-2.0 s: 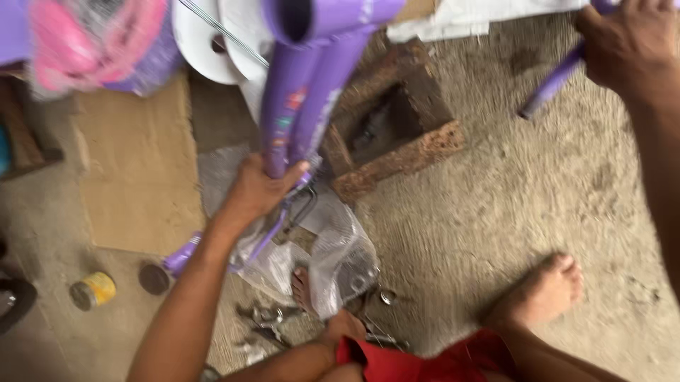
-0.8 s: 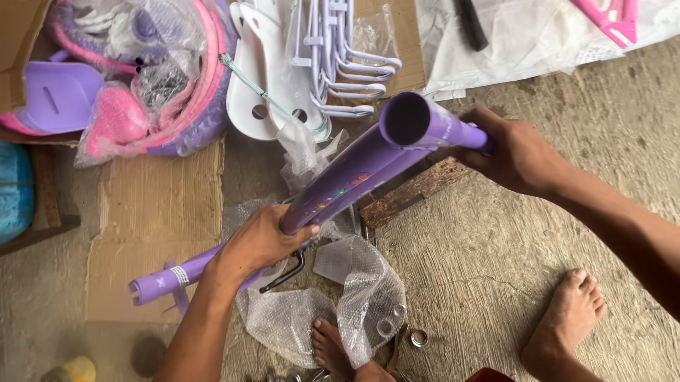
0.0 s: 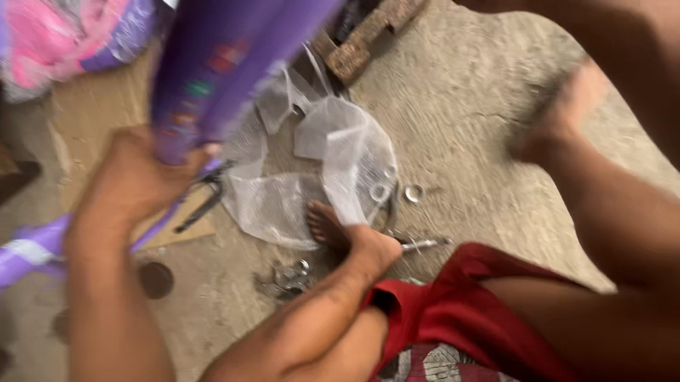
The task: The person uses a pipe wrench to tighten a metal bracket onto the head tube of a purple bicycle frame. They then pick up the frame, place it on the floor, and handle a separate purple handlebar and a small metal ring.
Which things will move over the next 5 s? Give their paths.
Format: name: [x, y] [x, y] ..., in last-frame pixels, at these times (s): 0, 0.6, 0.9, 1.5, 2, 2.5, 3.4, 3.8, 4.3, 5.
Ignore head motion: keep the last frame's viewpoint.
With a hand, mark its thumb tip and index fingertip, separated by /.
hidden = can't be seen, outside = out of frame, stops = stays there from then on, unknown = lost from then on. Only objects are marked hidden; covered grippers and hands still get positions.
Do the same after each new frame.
purple bicycle frame: [191, 111] [197, 191] [176, 205] [211, 190] [230, 217] [221, 216] stops
purple bicycle fork: [494, 1] [527, 43] [551, 37] [544, 43] [517, 52] [535, 39] [563, 46] [548, 55] [539, 65] [535, 67]
clear bubble wrap sheet: [324, 175] [324, 175] [324, 175] [324, 175] [324, 175] [349, 163] [328, 148] [324, 152] stops
left hand: [211, 148]/[190, 151] [204, 211]/[190, 206] [194, 208]/[171, 192] [209, 203]/[208, 168] [239, 196]/[211, 179] [356, 128]/[345, 110] [340, 155]/[309, 120] [407, 200]/[413, 181] [394, 206]/[398, 184] [393, 206]/[395, 201]

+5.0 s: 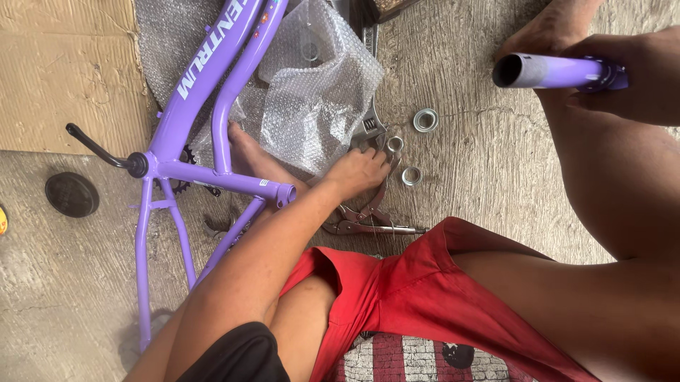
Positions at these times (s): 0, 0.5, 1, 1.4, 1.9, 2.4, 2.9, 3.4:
purple bicycle fork: [584, 73] [602, 6] [543, 60] [522, 139] [494, 99] [481, 84] [464, 65] [457, 86]
dark metal ring: hidden [415, 82] [448, 95] [363, 178] outside [131, 187] outside outside
left hand: [373, 171]/[376, 167] [406, 121]/[406, 77] [448, 153]/[450, 46] [418, 93]/[359, 95] outside [348, 72]/[381, 37] outside [378, 22]/outside
right hand: [574, 106]/[567, 58] [565, 65]/[607, 4] [510, 83]/[535, 32] [473, 123]/[479, 79] [454, 132]/[469, 90] [453, 148]/[464, 110] [429, 129]/[436, 93] [421, 147]/[423, 107]

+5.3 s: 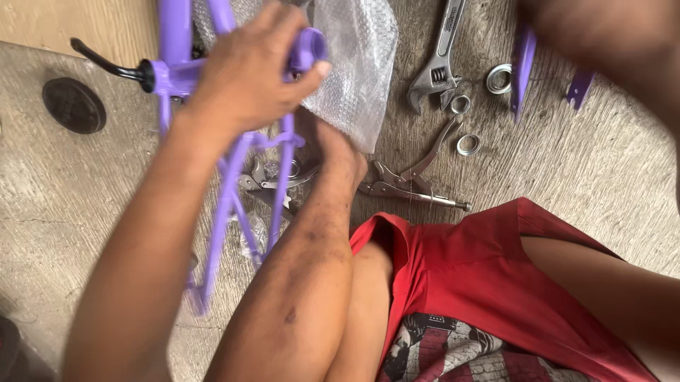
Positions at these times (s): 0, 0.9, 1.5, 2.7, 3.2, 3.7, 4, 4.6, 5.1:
purple bicycle frame: [197, 85] [212, 71] stops
purple bicycle fork: [542, 42] [554, 69] stops
yellow grease can: hidden hidden hidden hidden hidden hidden [507, 72] [518, 163] [544, 189]
left hand: [327, 71]/[302, 29] [225, 155]/[213, 145] [244, 265]/[237, 292] [281, 266]/[282, 286] [258, 270]/[264, 288] [194, 268]/[189, 276] [315, 74]/[327, 57] [325, 84]/[314, 69] [489, 149]/[463, 104]
right hand: [505, 54]/[501, 27] [283, 72]/[284, 59] [342, 65]/[334, 42] unknown

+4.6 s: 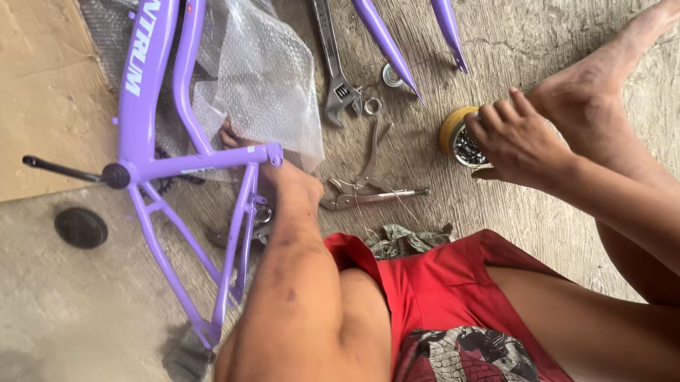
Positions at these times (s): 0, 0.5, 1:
yellow grease can: [465, 136] [474, 146] [493, 169]
left hand: [267, 136]/[260, 128] [346, 128]/[348, 105] [537, 4]/[496, 53]
right hand: [475, 177]/[471, 115] [428, 168]/[403, 139] [547, 114]/[550, 41]

